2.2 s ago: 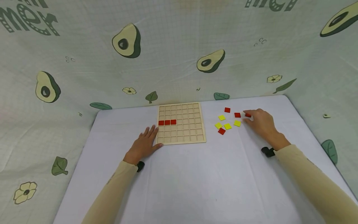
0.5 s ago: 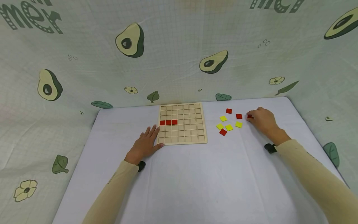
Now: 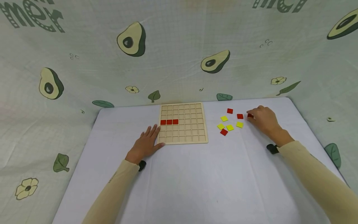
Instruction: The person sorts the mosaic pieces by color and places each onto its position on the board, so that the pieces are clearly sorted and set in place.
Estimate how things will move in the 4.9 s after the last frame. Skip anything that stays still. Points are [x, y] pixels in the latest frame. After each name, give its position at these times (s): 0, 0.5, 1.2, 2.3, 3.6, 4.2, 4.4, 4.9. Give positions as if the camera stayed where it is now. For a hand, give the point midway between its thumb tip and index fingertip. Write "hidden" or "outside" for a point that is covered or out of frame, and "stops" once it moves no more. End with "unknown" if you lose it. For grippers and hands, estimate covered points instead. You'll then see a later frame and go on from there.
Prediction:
red square mosaic tile: [251, 116] [239, 114] [224, 116] [193, 118] [180, 119] stops
right hand: [252, 117] [240, 115] [224, 117] [191, 119] [180, 121] stops

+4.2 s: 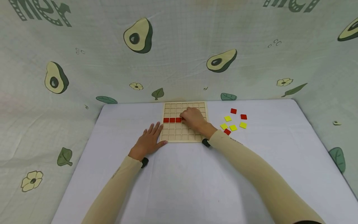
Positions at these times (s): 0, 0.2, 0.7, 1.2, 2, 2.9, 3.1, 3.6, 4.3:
right hand: [183, 121] [183, 120] [185, 121] [190, 123] [225, 128] [232, 135] [231, 136] stops

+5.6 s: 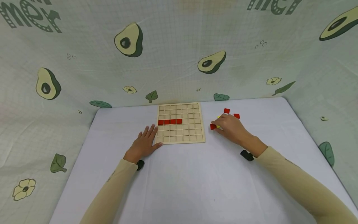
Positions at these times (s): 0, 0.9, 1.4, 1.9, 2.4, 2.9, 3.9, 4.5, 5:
red square mosaic tile: [213, 126] [202, 121] [195, 120] [190, 119] [186, 119] stops
right hand: [216, 128] [204, 122] [196, 120] [190, 119] [187, 120] [186, 120] [185, 121] [188, 124] [198, 120]

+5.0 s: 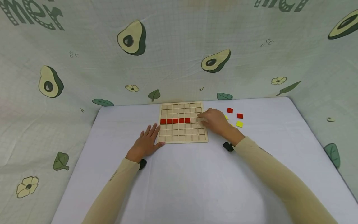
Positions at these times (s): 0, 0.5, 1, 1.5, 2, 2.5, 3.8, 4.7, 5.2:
red square mosaic tile: [240, 116] [240, 116] [240, 116] [240, 116] [240, 116] [240, 117] [236, 113] [208, 116] [199, 118]
right hand: [201, 120] [230, 115] [247, 115] [247, 116] [245, 117] [244, 118] [241, 114] [212, 118] [201, 119]

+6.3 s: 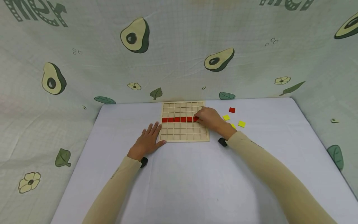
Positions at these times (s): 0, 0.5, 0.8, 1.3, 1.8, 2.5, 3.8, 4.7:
right hand: [198, 120] [198, 120] [200, 123] [205, 122] [225, 115] [237, 111] [234, 111] [234, 112]

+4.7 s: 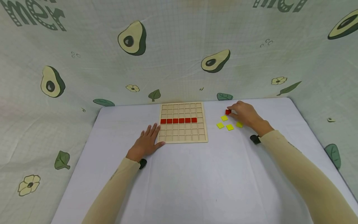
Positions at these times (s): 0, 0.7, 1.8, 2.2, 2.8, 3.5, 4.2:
red square mosaic tile: [228, 112] [215, 114] [200, 119] stops
right hand: [232, 113] [219, 115] [202, 119] [202, 119] [202, 120] [202, 122] [221, 120]

